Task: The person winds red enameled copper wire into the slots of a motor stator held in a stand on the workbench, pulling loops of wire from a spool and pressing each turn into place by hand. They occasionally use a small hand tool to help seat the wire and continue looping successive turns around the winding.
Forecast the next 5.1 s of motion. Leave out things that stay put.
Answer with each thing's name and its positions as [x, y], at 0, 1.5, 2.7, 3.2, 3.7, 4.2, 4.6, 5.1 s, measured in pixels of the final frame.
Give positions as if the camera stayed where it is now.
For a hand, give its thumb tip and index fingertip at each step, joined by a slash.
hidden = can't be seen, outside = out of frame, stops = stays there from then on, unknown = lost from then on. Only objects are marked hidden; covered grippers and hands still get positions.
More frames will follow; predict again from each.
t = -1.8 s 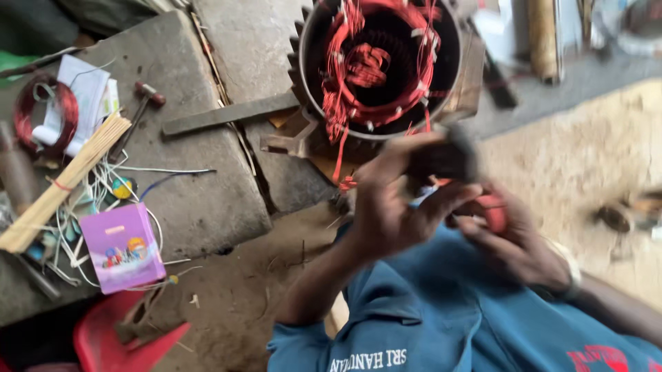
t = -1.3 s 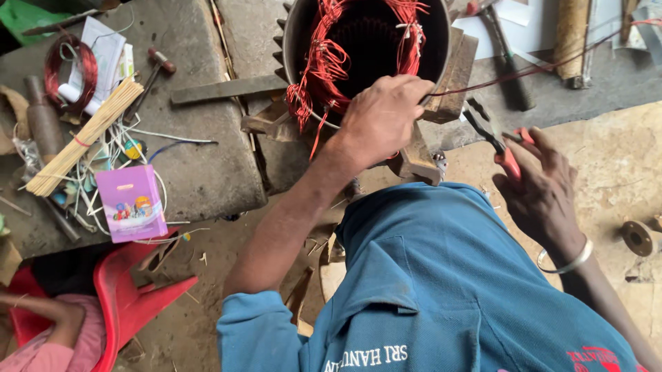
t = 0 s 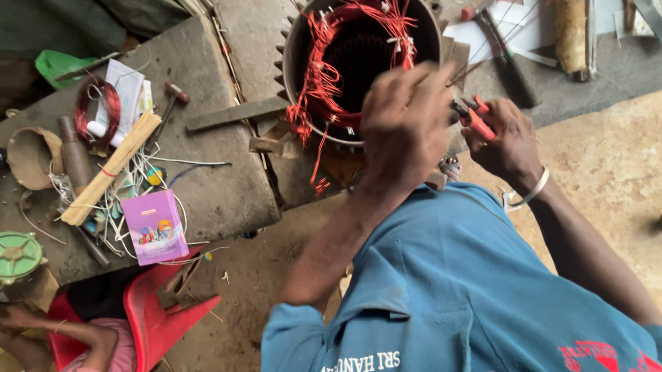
red-handled pliers: [472, 117] [477, 68] stops
short piece of red copper wire: [471, 65] [422, 150] [511, 178] [527, 163] [518, 175] [640, 178] hidden hidden
left hand: [446, 94]/[442, 69] [406, 179]/[413, 170] [457, 178]/[486, 156] [489, 173]/[513, 154] [499, 184]/[499, 163] [588, 173]/[598, 198] [649, 161]/[652, 178] [547, 135]/[550, 152]
right hand: [463, 129]/[479, 112] [487, 84]/[502, 75] [511, 169]/[487, 169] [543, 170]/[527, 170] [529, 179]/[529, 165] [607, 179]/[634, 160] [661, 159]/outside [650, 142]/outside

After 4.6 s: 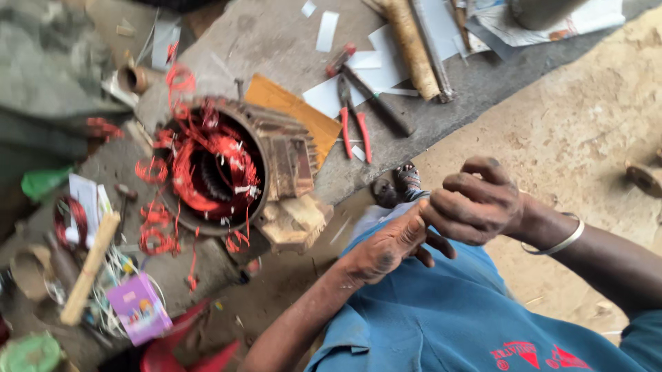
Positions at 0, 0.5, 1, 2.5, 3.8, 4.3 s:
red-handled scissors: hidden hidden outside hidden [401, 130] [290, 162]
short piece of red copper wire: hidden hidden hidden [368, 258] [178, 272] [178, 272]
left hand: [416, 213]/[450, 211] [387, 183]/[401, 191] [518, 85]/[512, 96] [359, 249]/[375, 251] [272, 215]/[262, 207] [293, 169]/[288, 164]
right hand: [430, 207]/[424, 200] [429, 190]/[418, 169] [586, 75]/[585, 54] [574, 24]/[569, 3] [368, 114]/[370, 103] [293, 170]/[296, 164]

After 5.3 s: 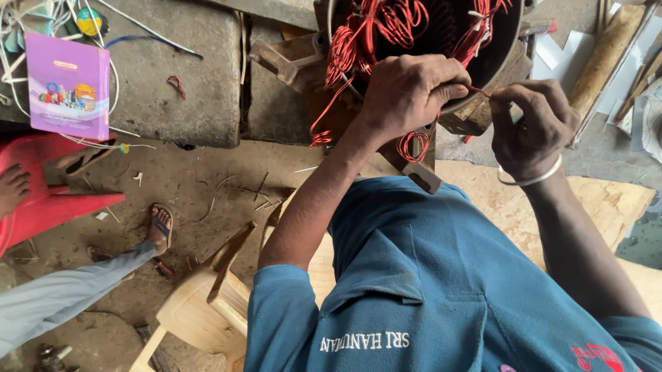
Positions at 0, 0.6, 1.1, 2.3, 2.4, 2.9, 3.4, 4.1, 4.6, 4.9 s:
red-handled scissors: [523, 126] [522, 105] [493, 76] [525, 127] [533, 118] [501, 128] [519, 123] [499, 96] [537, 98] [536, 94]
left hand: [470, 89]/[465, 81] [466, 87]/[462, 82] [464, 87]/[456, 77] [457, 77]/[460, 77] [459, 79]/[460, 78] [463, 84]/[455, 70] [462, 83]/[457, 72] [465, 81]/[452, 66] [465, 87]/[463, 77] [465, 85]/[464, 75]
right hand: [496, 94]/[501, 97] [492, 83]/[494, 83] [486, 82]/[487, 60] [487, 103]/[490, 86] [500, 91]/[488, 85] [473, 104]/[462, 98] [480, 106]/[477, 100] [463, 107]/[463, 91] [492, 87]/[494, 75] [495, 84]/[497, 81]

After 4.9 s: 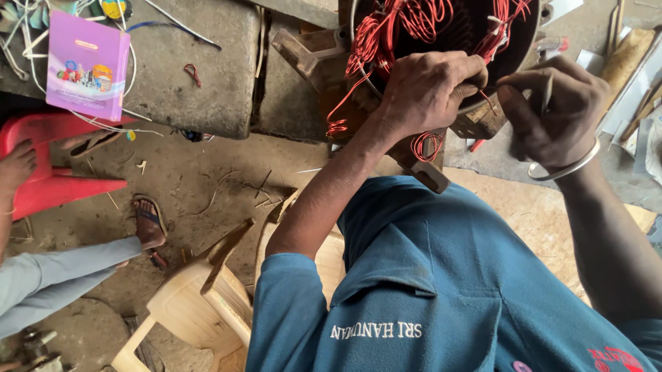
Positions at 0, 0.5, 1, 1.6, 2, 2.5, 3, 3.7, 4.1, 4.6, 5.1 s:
red-handled scissors: [546, 101] [544, 105] [515, 95] [527, 88] [544, 90] [534, 120] [527, 90] [548, 95] [545, 96] [587, 91] [539, 214]
left hand: [476, 90]/[477, 80] [482, 88]/[478, 79] [480, 86]/[476, 80] [484, 88]/[470, 65] [476, 83]/[466, 67] [470, 82]/[462, 72] [482, 81]/[472, 53] [476, 81]/[467, 73] [476, 96]/[481, 82] [468, 80]/[478, 58] [405, 139]/[408, 129]
right hand: [507, 90]/[508, 87] [522, 99]/[521, 101] [495, 107]/[504, 101] [483, 93]/[487, 84] [513, 100]/[502, 87] [486, 108]/[484, 115] [497, 105]/[509, 89] [485, 98]/[513, 98] [502, 99]/[500, 84] [528, 98]/[531, 77] [574, 139]/[546, 146]

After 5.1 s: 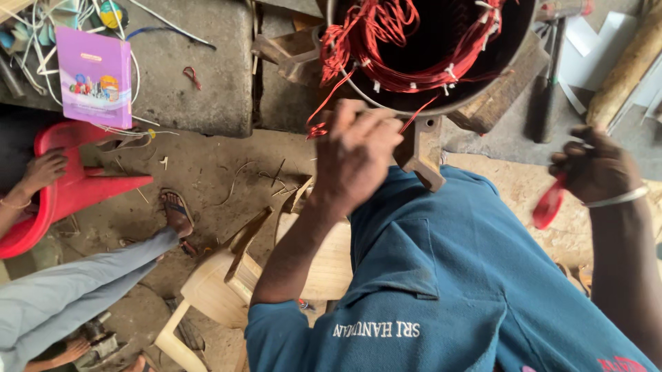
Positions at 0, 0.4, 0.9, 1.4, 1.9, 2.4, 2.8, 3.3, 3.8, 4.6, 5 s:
red-handled scissors: [554, 198] [565, 152] [513, 95] [527, 82] [565, 93] [638, 84] outside hidden hidden [596, 112] [520, 116]
left hand: [397, 134]/[399, 124] [468, 79]/[474, 66] [461, 77]/[462, 66] [471, 78]/[475, 70] [481, 79]/[486, 66] [497, 72]/[500, 67] [500, 72]/[507, 65] [500, 71]/[504, 65] [497, 75]/[502, 65] [489, 77]/[494, 66] [469, 81]/[474, 72]
right hand: [596, 115]/[564, 125] [562, 103]/[547, 102] [462, 86]/[492, 99] [466, 92]/[497, 80] [508, 97]/[539, 72] [557, 101]/[598, 64] [531, 78]/[561, 46] [569, 105]/[590, 55] [546, 89]/[571, 55] [557, 134]/[543, 100] [492, 110]/[479, 77]

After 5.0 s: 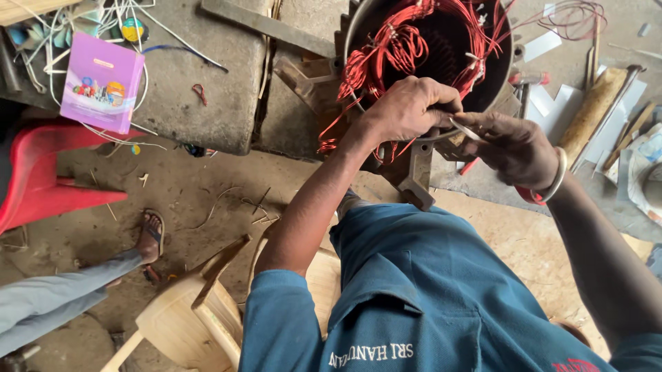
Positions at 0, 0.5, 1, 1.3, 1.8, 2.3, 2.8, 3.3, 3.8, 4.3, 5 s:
red-handled scissors: [496, 155] [532, 214] [486, 177] [557, 221] [507, 147] [527, 139] [583, 137] [462, 199] [448, 193] [438, 203] [494, 224]
left hand: [454, 121]/[459, 114] [457, 121]/[455, 118] [457, 133]/[455, 126] [461, 133]/[457, 128] [451, 131]/[446, 123] [446, 126]/[450, 122] [454, 131]/[455, 127] [454, 128]/[452, 122] stops
right hand: [473, 148]/[462, 119] [525, 160]/[524, 137] [468, 151]/[471, 165] [504, 174]/[515, 166] [451, 152]/[476, 137] [449, 153]/[474, 132] [469, 170]/[497, 137] [459, 178]/[470, 140] [455, 164]/[464, 141] [452, 173]/[467, 150] [504, 152]/[495, 158]

